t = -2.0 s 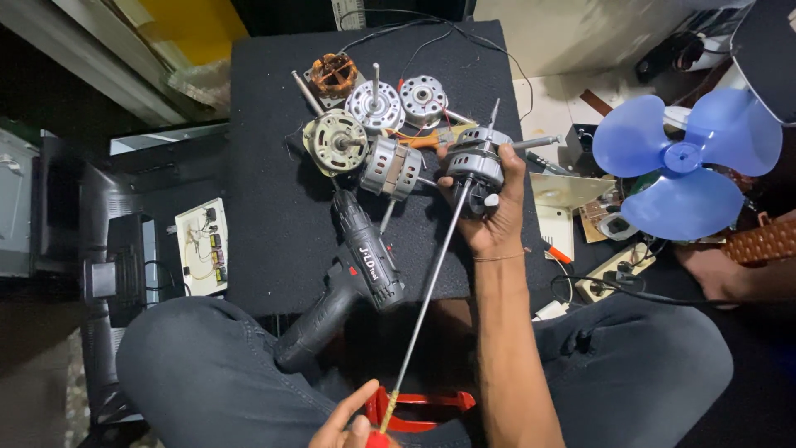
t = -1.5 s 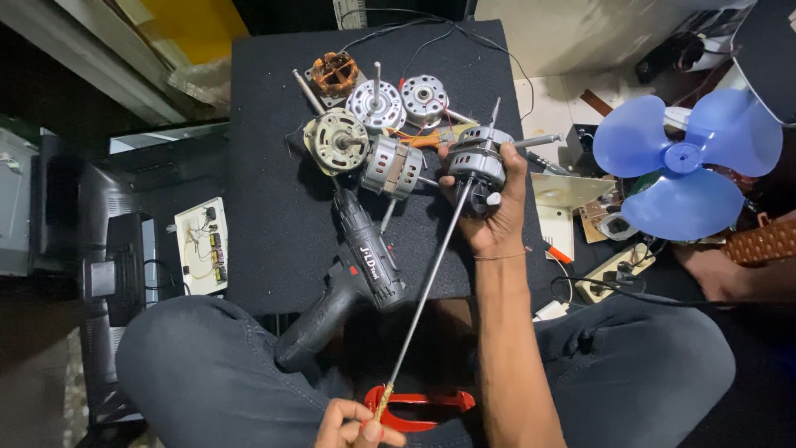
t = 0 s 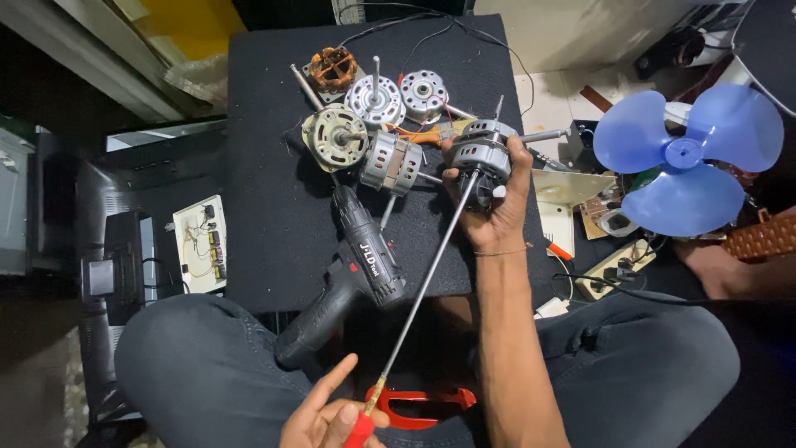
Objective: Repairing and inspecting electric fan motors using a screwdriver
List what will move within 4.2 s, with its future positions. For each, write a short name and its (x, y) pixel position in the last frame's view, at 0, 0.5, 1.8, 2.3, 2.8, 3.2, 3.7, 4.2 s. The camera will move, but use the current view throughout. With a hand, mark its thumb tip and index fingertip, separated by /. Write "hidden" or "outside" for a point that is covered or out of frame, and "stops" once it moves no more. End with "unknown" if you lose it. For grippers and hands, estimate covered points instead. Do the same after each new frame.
long screwdriver with red and black handle: (400, 340) (400, 343) hidden hidden (416, 353) (253, 250) (287, 217) (282, 211)

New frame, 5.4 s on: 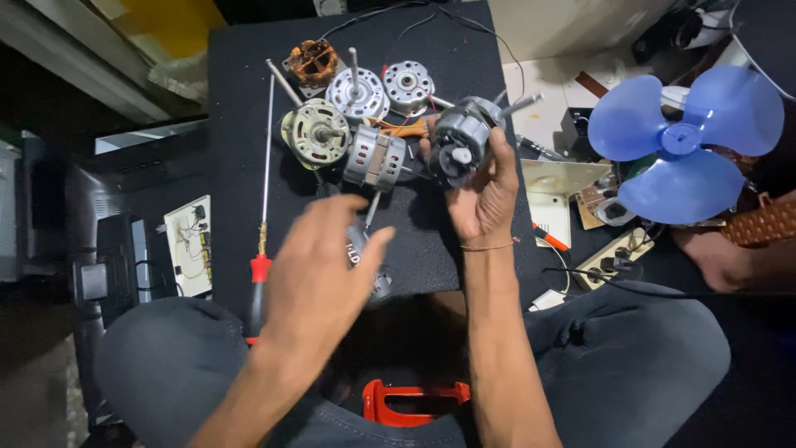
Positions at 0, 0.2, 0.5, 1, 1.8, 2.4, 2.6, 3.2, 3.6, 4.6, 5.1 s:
grey fan motor with black gearbox: (464, 138) (459, 131) (463, 131) (471, 139) (472, 140) (470, 140) (468, 139) (466, 139) (471, 141) (484, 142) (490, 143)
long screwdriver with red and black handle: (264, 212) (264, 212) (262, 212) (301, 321) (358, 332) (355, 331) (348, 327) (352, 331) (341, 353) (275, 210) (260, 214)
left hand: (390, 234)/(364, 200) (288, 284)/(229, 248) (272, 298)/(249, 280) (266, 433)/(252, 394) (303, 415)/(298, 377) (301, 407)/(299, 373) (292, 399)/(281, 376) (281, 404)/(273, 363) (232, 441)/(250, 404) (288, 289)/(265, 258) (259, 296)/(254, 274)
right hand: (494, 129)/(476, 106) (483, 137)/(474, 120) (495, 134)/(474, 105) (504, 130)/(470, 111) (503, 129)/(458, 114) (496, 130)/(461, 113) (491, 131)/(463, 116) (490, 130)/(470, 115) (498, 130)/(458, 115) (521, 148)/(452, 127) (525, 148)/(455, 124)

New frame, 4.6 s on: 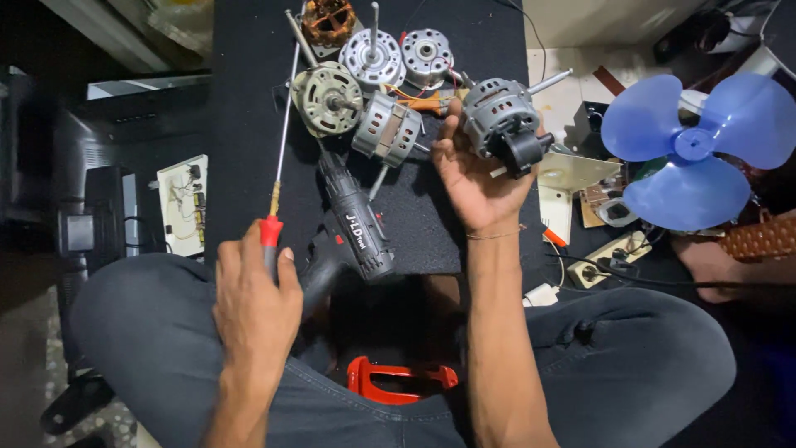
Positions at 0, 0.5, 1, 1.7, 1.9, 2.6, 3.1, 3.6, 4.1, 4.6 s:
grey fan motor with black gearbox: (504, 122) (510, 123) (534, 127) stops
long screwdriver with red and black handle: (279, 172) (262, 174) (361, 317) (372, 322) (371, 324) (373, 321) (372, 319) (371, 319) (371, 315) (376, 327)
left hand: (285, 256)/(263, 222) (254, 260)/(251, 237) (310, 401)/(297, 372) (320, 405)/(317, 370) (321, 405)/(315, 372) (324, 403)/(318, 369) (324, 399)/(318, 367) (324, 396)/(317, 367) (324, 389)/(318, 361) (327, 410)/(323, 377)
right hand: (542, 132)/(472, 102) (547, 131)/(476, 99) (575, 145)/(497, 92) (574, 147)/(514, 95) (572, 146)/(519, 96) (571, 146)/(511, 93) (571, 145)/(510, 94) (570, 145)/(508, 92) (566, 145)/(509, 93) (574, 147)/(520, 98)

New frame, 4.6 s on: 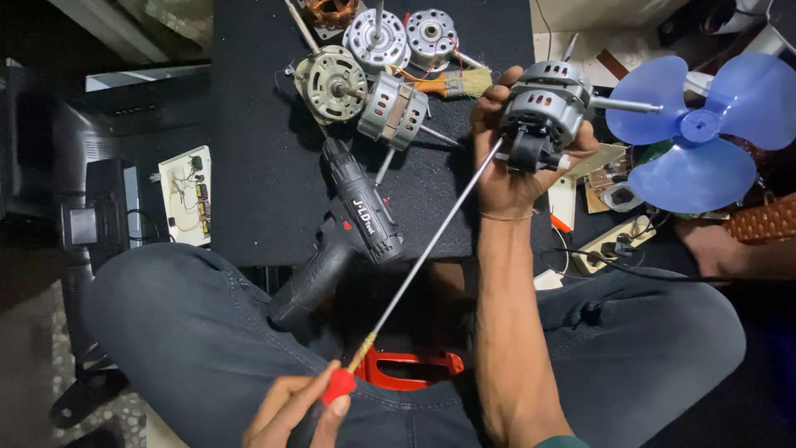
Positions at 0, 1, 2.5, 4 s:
grey fan motor with black gearbox: (545, 112) (548, 116) (506, 109) (501, 112)
long screwdriver with red and black handle: (388, 311) (354, 328) (283, 152) (283, 152)
left hand: (340, 394)/(335, 362) (303, 394)/(333, 397) (448, 200)/(406, 134) (462, 181)/(443, 132)
right hand: (586, 126)/(530, 77) (587, 126)/(538, 76) (548, 105)/(489, 77) (541, 101)/(491, 79)

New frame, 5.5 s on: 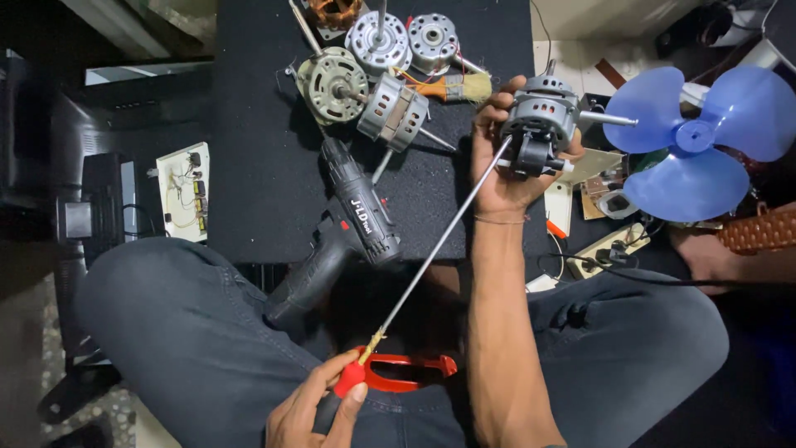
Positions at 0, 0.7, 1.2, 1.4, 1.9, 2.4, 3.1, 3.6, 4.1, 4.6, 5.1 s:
long screwdriver with red and black handle: (397, 307) (397, 311) (396, 310) (395, 309) (388, 301) (390, 300) (401, 316) (416, 329) (418, 323) stops
left hand: (361, 385)/(355, 351) (360, 385)/(353, 353) (360, 385)/(354, 354) (361, 384)/(353, 353) (351, 364)/(342, 344) (352, 364)/(346, 344) (351, 392)/(367, 376) (390, 420)/(373, 377) (387, 397)/(379, 348) (391, 387)/(384, 358) (376, 383)/(382, 352)
right hand: (576, 136)/(528, 83) (579, 135)/(533, 82) (578, 134)/(533, 83) (577, 134)/(530, 80) (574, 132)/(528, 82) (573, 134)/(524, 83) (591, 136)/(545, 82) (593, 152)/(546, 89) (589, 138)/(540, 86) (589, 136)/(536, 84) (584, 132)/(531, 82)

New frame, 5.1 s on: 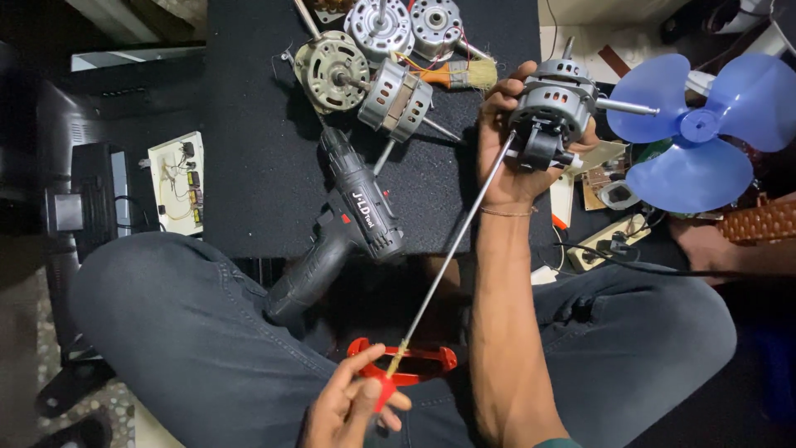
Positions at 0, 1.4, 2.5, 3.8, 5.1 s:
grey fan motor with black gearbox: (552, 111) (552, 109) (532, 104) (508, 101) (509, 102)
left hand: (376, 380)/(381, 347) (385, 393)/(381, 358) (387, 396)/(383, 376) (392, 380)/(384, 364) (391, 383)/(381, 359)
right hand: (591, 121)/(537, 68) (593, 121)/(538, 68) (574, 103)/(511, 63) (555, 89)/(521, 68) (557, 88)/(518, 68)

